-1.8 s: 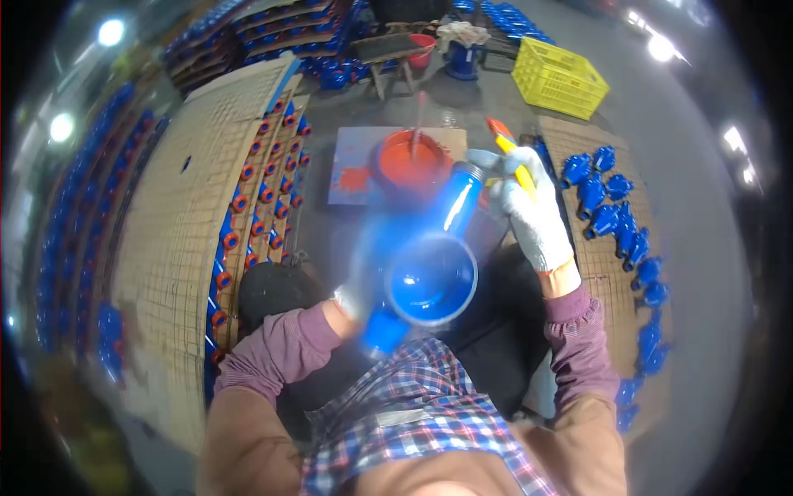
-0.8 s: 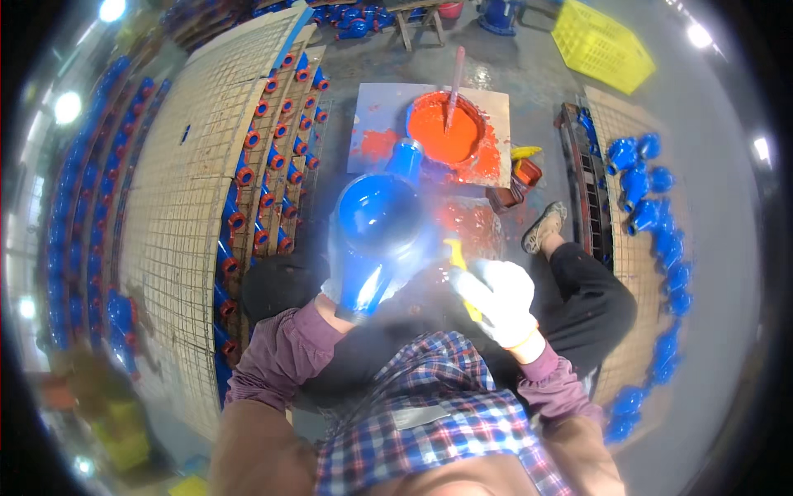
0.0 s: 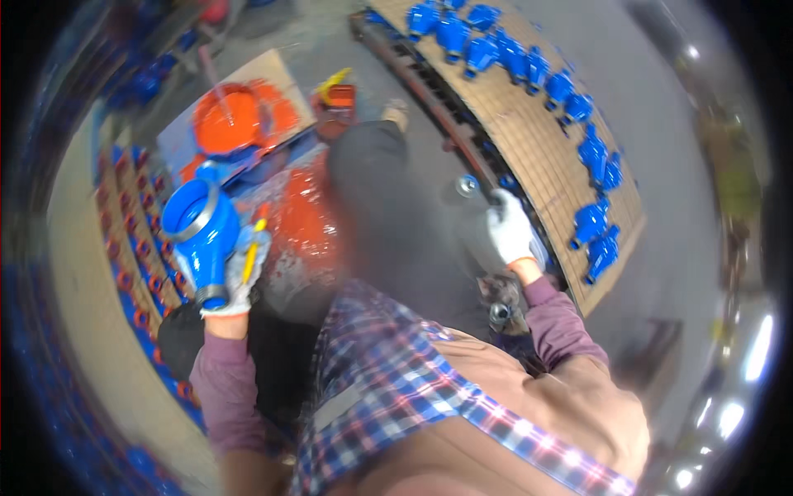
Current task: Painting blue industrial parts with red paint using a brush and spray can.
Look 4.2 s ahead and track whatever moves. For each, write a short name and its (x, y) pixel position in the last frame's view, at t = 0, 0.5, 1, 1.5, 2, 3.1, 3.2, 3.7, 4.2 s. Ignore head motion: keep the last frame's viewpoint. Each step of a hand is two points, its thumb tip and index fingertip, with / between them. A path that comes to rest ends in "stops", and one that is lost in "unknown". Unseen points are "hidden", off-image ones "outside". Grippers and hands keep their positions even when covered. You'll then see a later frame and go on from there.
blue valve housing: (204, 236) (225, 232) (220, 236) (212, 245) (210, 230) (223, 242) (223, 242) (219, 243) (212, 226)
yellow-handled paintbrush: (254, 252) (266, 279) (265, 274) (254, 285) (255, 244) (259, 282) (259, 281) (258, 278) (258, 257)
silver spray can: (467, 187) (471, 188) (461, 142) (366, 278) (372, 309) (313, 237) (310, 240) (371, 199) (473, 185)
left hand: (228, 232)/(242, 222) (189, 231)/(226, 201) (178, 237)/(229, 194) (176, 244)/(223, 198) (172, 237)/(212, 192) (181, 233)/(210, 204) (190, 230)/(215, 205) (177, 240)/(216, 206) (176, 236)/(217, 199)
right hand: (493, 211)/(497, 193) (457, 194)/(480, 169) (487, 129)/(521, 104) (361, 250)/(348, 173) (367, 314)/(348, 235) (289, 263)/(226, 211) (287, 268)/(223, 213) (354, 203)/(313, 111) (466, 195)/(471, 167)

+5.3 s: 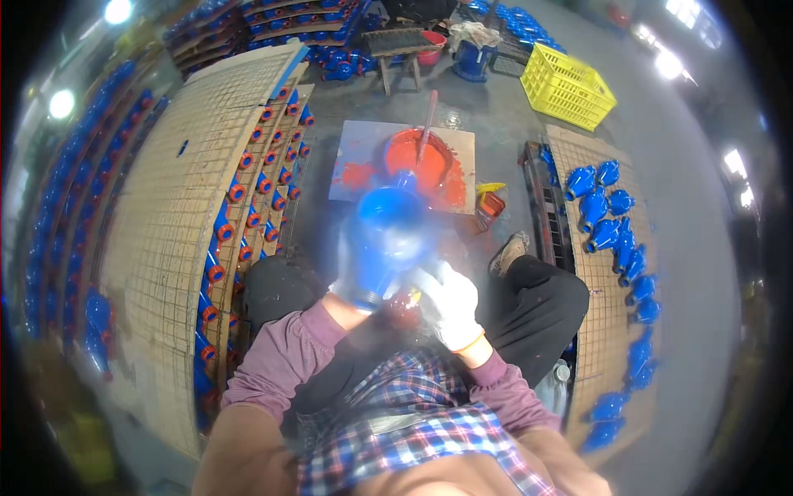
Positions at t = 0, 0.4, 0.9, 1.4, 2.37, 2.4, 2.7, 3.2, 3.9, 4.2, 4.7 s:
blue valve housing: (388, 238) (381, 254) (387, 251) (396, 256) (411, 296) (412, 297) (406, 297) (401, 301) (385, 310) (379, 313) (386, 282)
yellow-handled paintbrush: (413, 298) (501, 239) (448, 170) (491, 222) (492, 240) (493, 245) (494, 287) (497, 243) (494, 280) (487, 267) (484, 264)
left hand: (401, 245)/(417, 219) (332, 222)/(388, 232) (346, 229)/(374, 229) (386, 252)/(396, 240) (377, 308)/(409, 266) (379, 309)/(409, 266) (390, 317)/(396, 271) (389, 324)/(393, 274) (387, 309)/(386, 294) (371, 300)/(396, 301) (381, 277)/(417, 279)
right hand: (417, 289)/(411, 270) (512, 233)/(510, 229) (441, 170)/(451, 169) (504, 215)/(496, 219) (481, 246)/(488, 240) (483, 250)/(489, 242) (479, 286)/(482, 276) (491, 245)/(493, 239) (486, 286)/(489, 272) (489, 277)/(490, 267) (488, 275)/(491, 262)

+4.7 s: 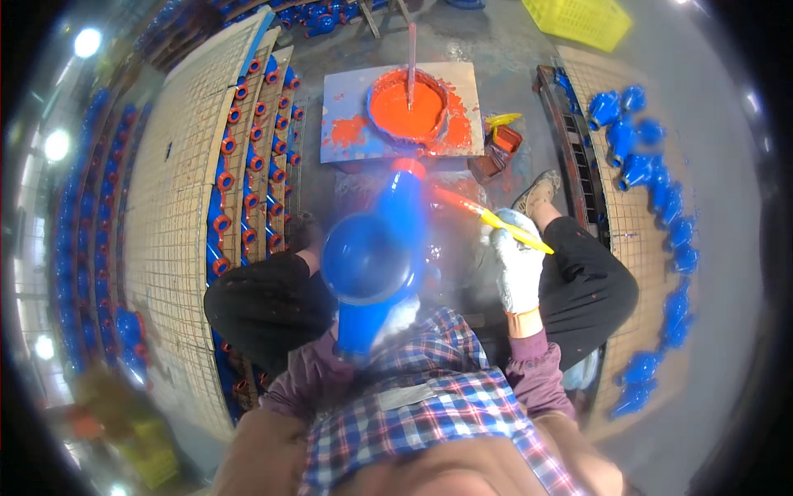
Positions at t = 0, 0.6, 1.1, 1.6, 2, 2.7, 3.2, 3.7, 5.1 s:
blue valve housing: (373, 258) (396, 252) (355, 225) (367, 208) (404, 234) (394, 215) (401, 211) (398, 197) (412, 222)
yellow-handled paintbrush: (493, 219) (533, 191) (451, 98) (470, 111) (449, 153) (500, 203) (473, 245) (503, 174) (507, 127)
left hand: (366, 253)/(409, 251) (335, 206)/(393, 213) (329, 194)/(364, 200) (381, 236)/(371, 178) (405, 274)/(427, 274) (409, 240)/(399, 181) (378, 171)/(397, 171) (399, 186)/(386, 165) (424, 241)/(418, 197)
right hand: (500, 232)/(502, 216) (546, 194)/(543, 181) (440, 101)/(454, 102) (467, 104)/(474, 111) (444, 145)/(452, 168) (488, 205)/(491, 192) (456, 258)/(463, 237) (493, 176)/(498, 168) (505, 125)/(510, 116)

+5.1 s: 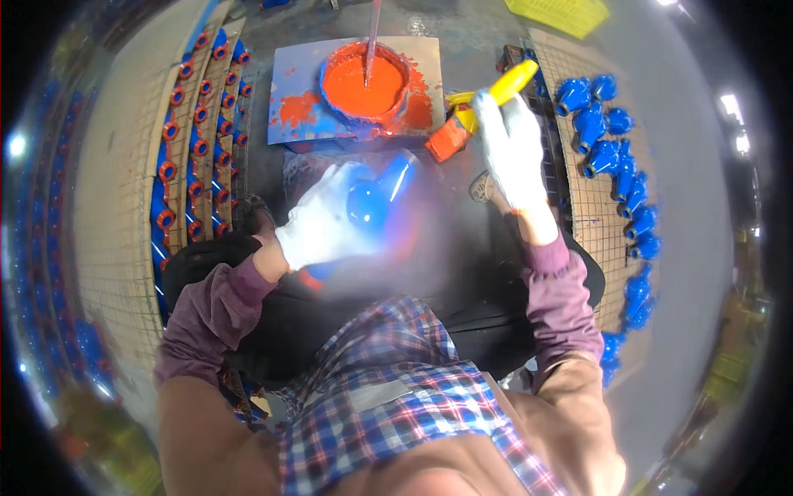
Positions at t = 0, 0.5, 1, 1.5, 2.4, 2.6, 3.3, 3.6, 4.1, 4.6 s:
blue valve housing: (369, 213) (382, 231) (364, 236) (347, 228) (379, 242) (391, 234) (383, 237) (381, 248) (220, 209) (95, 267)
yellow-handled paintbrush: (478, 112) (435, 123) (475, 183) (468, 188) (536, 233) (525, 233) (488, 231) (478, 207) (478, 173) (369, 128)
left hand: (383, 235)/(375, 184) (363, 242)/(387, 197) (371, 251)/(370, 203) (351, 231)/(392, 227) (385, 298)/(393, 207) (377, 262)/(384, 213) (380, 265)/(385, 203) (394, 276)/(390, 211) (175, 204)/(253, 167) (69, 277)/(83, 247)
right hand: (477, 109)/(482, 99) (425, 132)/(439, 134) (465, 186)/(465, 172) (469, 205)/(469, 186) (538, 242)/(547, 225) (522, 230)/(533, 216) (476, 236)/(484, 220) (475, 220)/(484, 205) (479, 187)/(484, 167) (370, 137)/(369, 120)

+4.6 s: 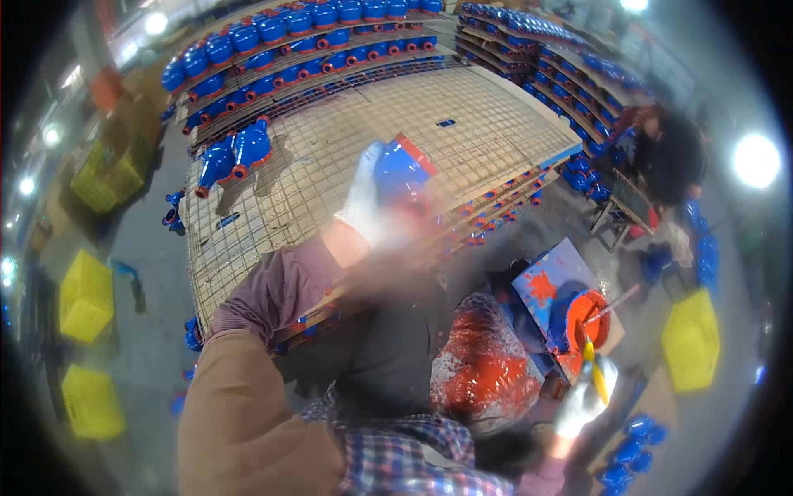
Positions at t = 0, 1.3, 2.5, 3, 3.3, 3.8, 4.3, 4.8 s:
blue valve housing: (403, 184) (565, 254) (280, 128) (300, 132) (300, 132) (300, 132) (300, 132) (288, 131)
yellow-handled paintbrush: (592, 363) (583, 394) (564, 332) (636, 417) (612, 472) (595, 489) (625, 470) (645, 399)
left hand: (379, 146)/(414, 162) (555, 208)/(568, 226) (313, 111)/(290, 105) (405, 267)/(409, 249) (442, 305)/(451, 293) (468, 328)/(478, 317) (330, 168)/(320, 159) (297, 132)/(277, 111)
right hand: (588, 367)/(596, 360) (572, 400)/(584, 394) (565, 336)/(559, 340) (624, 426)/(637, 412) (601, 480)/(613, 472) (579, 493)/(591, 487) (607, 479)/(619, 470) (621, 409)/(636, 397)

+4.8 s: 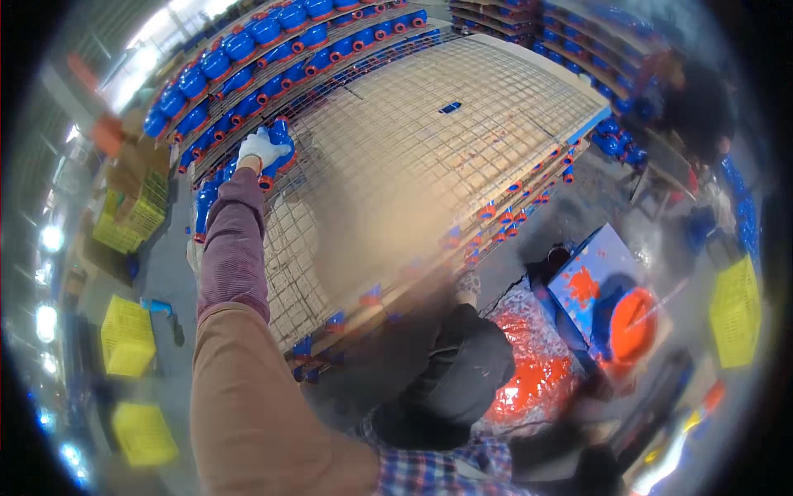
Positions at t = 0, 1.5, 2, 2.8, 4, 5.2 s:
blue valve housing: (278, 149) (586, 394) (580, 409) (566, 376) (487, 270) (549, 340)
yellow-handled paintbrush: (689, 424) (665, 424) (612, 464) (614, 450) (617, 412) (563, 394)
left hand: (286, 149)/(262, 130) (572, 416)/(605, 359) (603, 387)/(602, 370) (571, 342)/(577, 342) (480, 263)/(489, 230) (548, 341)/(564, 317)
right hand: (664, 435)/(681, 421) (664, 421)/(671, 410) (606, 453)/(621, 450) (598, 450)/(617, 443) (608, 416)/(622, 405) (559, 396)/(578, 352)

